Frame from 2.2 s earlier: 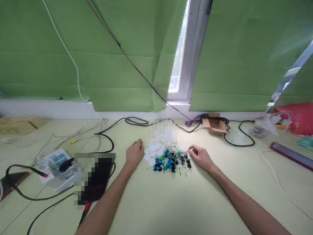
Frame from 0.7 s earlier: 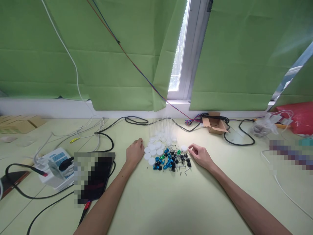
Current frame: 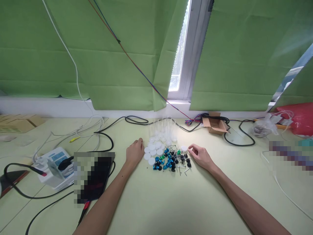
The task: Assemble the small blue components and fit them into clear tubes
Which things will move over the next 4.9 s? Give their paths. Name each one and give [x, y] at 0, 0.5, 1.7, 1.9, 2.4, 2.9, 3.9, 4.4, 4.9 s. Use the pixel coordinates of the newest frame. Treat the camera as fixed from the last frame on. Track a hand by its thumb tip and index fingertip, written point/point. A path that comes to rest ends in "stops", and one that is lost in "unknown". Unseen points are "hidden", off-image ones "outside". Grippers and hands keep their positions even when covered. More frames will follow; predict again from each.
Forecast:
left hand: [142, 144]/[143, 143] [141, 144]/[143, 143] [170, 167]/[167, 167] [170, 166]/[166, 166] [170, 164]/[165, 165] [170, 163]/[166, 164] [160, 154]/[161, 151] [160, 156]/[165, 154] [160, 154]/[161, 149]
right hand: [189, 150]/[189, 152] [189, 150]/[188, 152] [178, 165]/[178, 166] [179, 166]/[185, 172] [178, 166]/[184, 172] [179, 163]/[184, 170] [169, 162]/[169, 164] [171, 159]/[168, 160] [168, 167]/[165, 165]

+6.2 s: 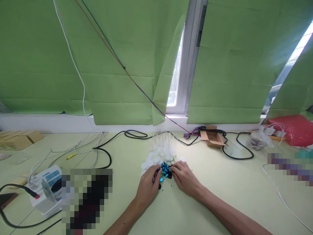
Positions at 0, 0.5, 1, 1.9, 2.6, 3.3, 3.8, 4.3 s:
right hand: [175, 173]/[170, 172] [174, 172]/[172, 168] [176, 170]/[175, 163] [171, 173]/[169, 164] [172, 173]/[170, 167] [175, 167]/[171, 168] [175, 167]/[173, 169] [175, 169]/[172, 172]

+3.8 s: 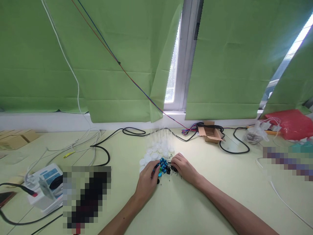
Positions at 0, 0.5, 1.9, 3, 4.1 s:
right hand: [172, 163]/[170, 165] [173, 164]/[169, 168] [165, 172]/[164, 170] [165, 171]/[162, 170] [168, 167]/[166, 169]

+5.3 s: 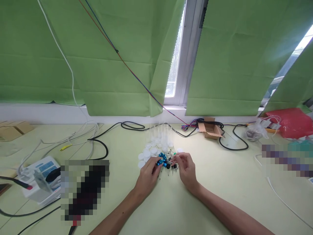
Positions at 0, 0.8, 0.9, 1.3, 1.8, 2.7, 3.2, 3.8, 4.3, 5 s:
thin metal pin: [174, 160] [170, 163] [170, 164] [168, 165] [168, 165] [171, 164] stops
left hand: [160, 165]/[162, 160] [160, 161]/[157, 162] [159, 159]/[156, 162] [158, 158]/[159, 159] [159, 158]/[159, 160] [160, 159]/[159, 163] [158, 160]/[157, 166] [161, 162]/[159, 167] [166, 166]/[161, 168] [168, 171]/[170, 167]
right hand: [178, 157]/[177, 157] [178, 163]/[176, 164] [177, 166]/[174, 166] [175, 168]/[172, 169] [175, 168]/[172, 169] [176, 163]/[174, 165] [177, 163]/[176, 165] [175, 163]/[174, 166] [177, 159]/[176, 161] [177, 161]/[175, 164]

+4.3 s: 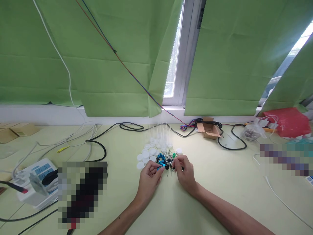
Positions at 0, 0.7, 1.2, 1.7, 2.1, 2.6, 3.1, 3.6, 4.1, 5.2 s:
left hand: [165, 167]/[160, 169] [167, 172]/[169, 168] [161, 164]/[162, 166] [160, 162]/[161, 164] [163, 165]/[164, 168] [165, 167]/[163, 164] stops
right hand: [176, 160]/[175, 162] [176, 162]/[174, 165] [174, 163]/[172, 164] [166, 174]/[167, 176] [167, 175]/[168, 177] [167, 174]/[169, 175] [167, 175]/[169, 176] [167, 172]/[168, 174] [167, 170]/[167, 173] [168, 168]/[167, 171]

